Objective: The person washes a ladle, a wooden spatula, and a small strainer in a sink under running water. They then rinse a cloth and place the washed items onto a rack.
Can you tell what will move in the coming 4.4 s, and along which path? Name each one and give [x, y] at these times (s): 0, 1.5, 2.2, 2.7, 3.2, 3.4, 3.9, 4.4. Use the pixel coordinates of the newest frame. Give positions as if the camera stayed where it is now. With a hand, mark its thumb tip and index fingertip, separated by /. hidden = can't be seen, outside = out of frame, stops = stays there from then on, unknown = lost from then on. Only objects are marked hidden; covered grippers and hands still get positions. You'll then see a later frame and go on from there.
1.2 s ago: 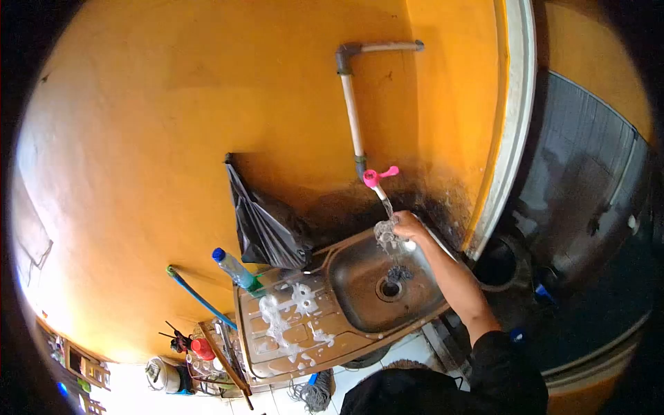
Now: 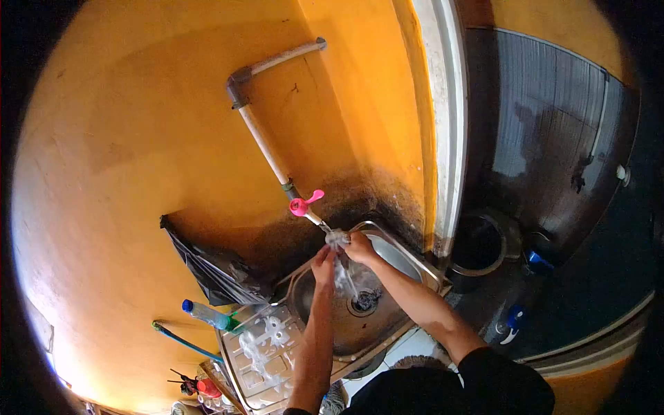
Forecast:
small dish cloth: [337, 240] [385, 269] [343, 257] [354, 259] [354, 258] [347, 254] [343, 252] [345, 256]
left hand: [334, 252]/[334, 246] [372, 230]/[366, 227] [338, 244]/[343, 245] [340, 249]/[356, 241] [341, 246]/[358, 238] [337, 246]/[352, 239] [327, 249]/[344, 240] [334, 245]/[348, 240]
right hand: [338, 245]/[344, 238] [379, 276]/[379, 271] [344, 249]/[342, 248] [349, 228]/[354, 246] [349, 233]/[357, 238] [345, 234]/[345, 233] [341, 232]/[341, 239] [345, 242]/[343, 242]

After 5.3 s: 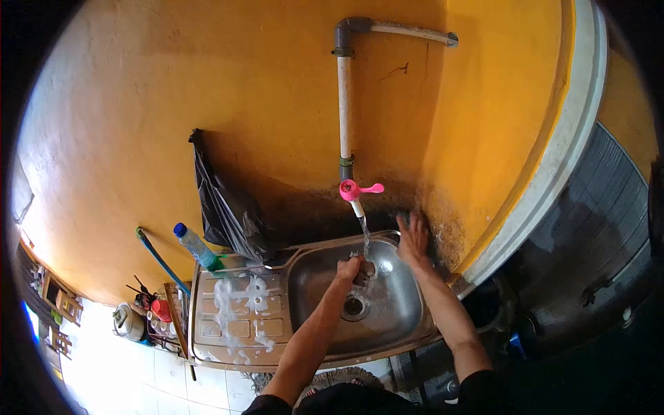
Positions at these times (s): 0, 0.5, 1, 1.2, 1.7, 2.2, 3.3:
small dish cloth: [364, 272] [364, 272] [371, 260] [366, 258] [370, 254] [372, 249] [368, 262]
dark steel wool scourer: [391, 254] [401, 225] [407, 230] stops
left hand: [363, 258]/[364, 264] [369, 266]/[369, 262] [361, 245]/[366, 243] [355, 248]/[362, 246] [363, 239]/[367, 242] [369, 231]/[369, 235] [373, 257]/[377, 255]
right hand: [401, 241]/[403, 219] [399, 244]/[396, 233] [375, 255]/[366, 257] [370, 244]/[363, 247] [374, 247]/[375, 242] [383, 246]/[384, 240] [384, 249]/[375, 251]

